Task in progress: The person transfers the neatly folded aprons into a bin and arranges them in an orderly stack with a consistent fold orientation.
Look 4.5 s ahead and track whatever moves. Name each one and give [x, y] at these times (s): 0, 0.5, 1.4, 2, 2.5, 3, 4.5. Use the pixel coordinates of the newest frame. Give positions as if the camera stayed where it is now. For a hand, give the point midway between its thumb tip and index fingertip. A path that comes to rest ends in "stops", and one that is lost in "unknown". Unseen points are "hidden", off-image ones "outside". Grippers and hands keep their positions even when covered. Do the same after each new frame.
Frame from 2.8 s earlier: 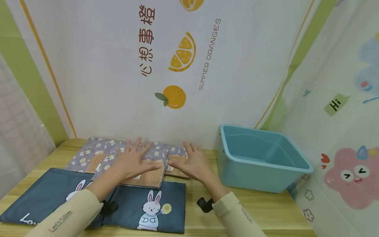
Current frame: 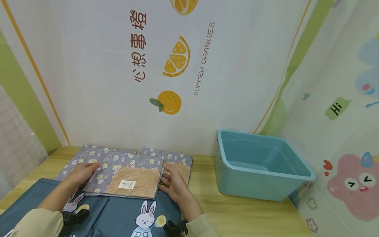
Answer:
folded purple floral apron with orange pocket: [124, 175] [124, 175] [123, 175] [125, 175] [127, 176] [126, 175] [133, 175]
left hand: [94, 164] [96, 165] [97, 164] [98, 168] [99, 167] [100, 166] [104, 162]
right hand: [161, 165] [162, 165] [161, 165] [161, 165] [161, 165] [160, 164] [170, 168]

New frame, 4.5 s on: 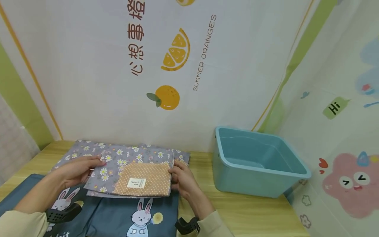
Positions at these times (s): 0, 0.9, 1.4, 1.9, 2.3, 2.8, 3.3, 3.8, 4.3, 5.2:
folded purple floral apron with orange pocket: [130, 172] [150, 164] [166, 155] [190, 151] [214, 149] [240, 148] [257, 145] [264, 145] [263, 148] [261, 151]
left hand: [99, 160] [114, 150] [133, 141] [156, 137] [180, 135] [205, 134] [225, 137] [233, 135] [233, 139] [231, 141]
right hand: [168, 165] [185, 157] [206, 151] [225, 146] [245, 142] [268, 141] [282, 138] [287, 139] [285, 145] [283, 147]

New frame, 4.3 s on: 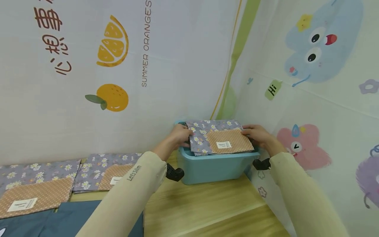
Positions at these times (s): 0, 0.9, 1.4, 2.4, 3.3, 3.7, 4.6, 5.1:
folded purple floral apron with orange pocket: [219, 137] [218, 140] [206, 152] stops
folded dark blue rabbit apron: [80, 219] [80, 219] [80, 219] [80, 219] [80, 219] [80, 219] [80, 219] outside
left hand: [191, 132] [189, 135] [190, 133] [152, 148] [74, 186] [65, 193] [47, 231] [54, 234]
right hand: [238, 130] [237, 133] [235, 133] [207, 137] [161, 182] [152, 191] [141, 214] [136, 219]

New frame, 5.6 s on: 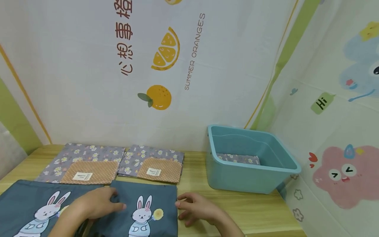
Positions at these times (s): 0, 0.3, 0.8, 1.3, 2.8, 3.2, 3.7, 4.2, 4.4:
left hand: [119, 203] [124, 200] [121, 195] [114, 195] [114, 187] stops
right hand: [173, 203] [176, 200] [180, 194] [181, 192] [181, 192] [179, 193] stops

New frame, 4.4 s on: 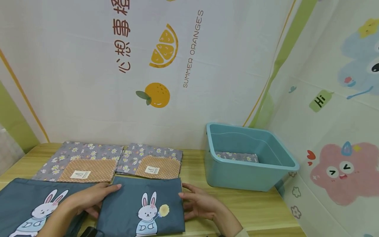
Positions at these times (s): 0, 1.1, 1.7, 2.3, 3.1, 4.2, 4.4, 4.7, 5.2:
folded dark blue rabbit apron: [142, 206] [147, 197] [152, 192] [153, 189] [159, 191] [193, 175] [205, 167] [218, 160] [233, 150]
left hand: [111, 185] [113, 177] [114, 176] [117, 175] [120, 172] [154, 152] [168, 147] [181, 141] [197, 134]
right hand: [176, 189] [179, 184] [182, 180] [183, 181] [193, 182] [231, 166] [242, 159] [251, 153] [262, 145]

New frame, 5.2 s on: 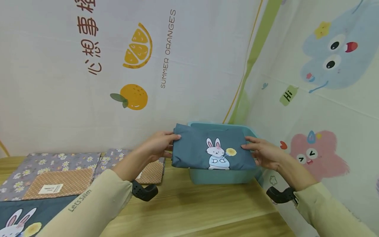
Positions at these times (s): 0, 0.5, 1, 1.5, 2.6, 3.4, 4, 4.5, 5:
folded dark blue rabbit apron: [213, 148] [227, 143] [232, 140] [231, 141] [230, 141] [216, 153] [216, 153] [216, 153] hidden
left hand: [177, 135] [192, 132] [200, 129] [201, 131] [202, 131] [208, 135] [194, 136] [163, 142] [128, 148]
right hand: [240, 141] [249, 137] [250, 135] [251, 138] [251, 139] [248, 136] [236, 133] [213, 139] [188, 153]

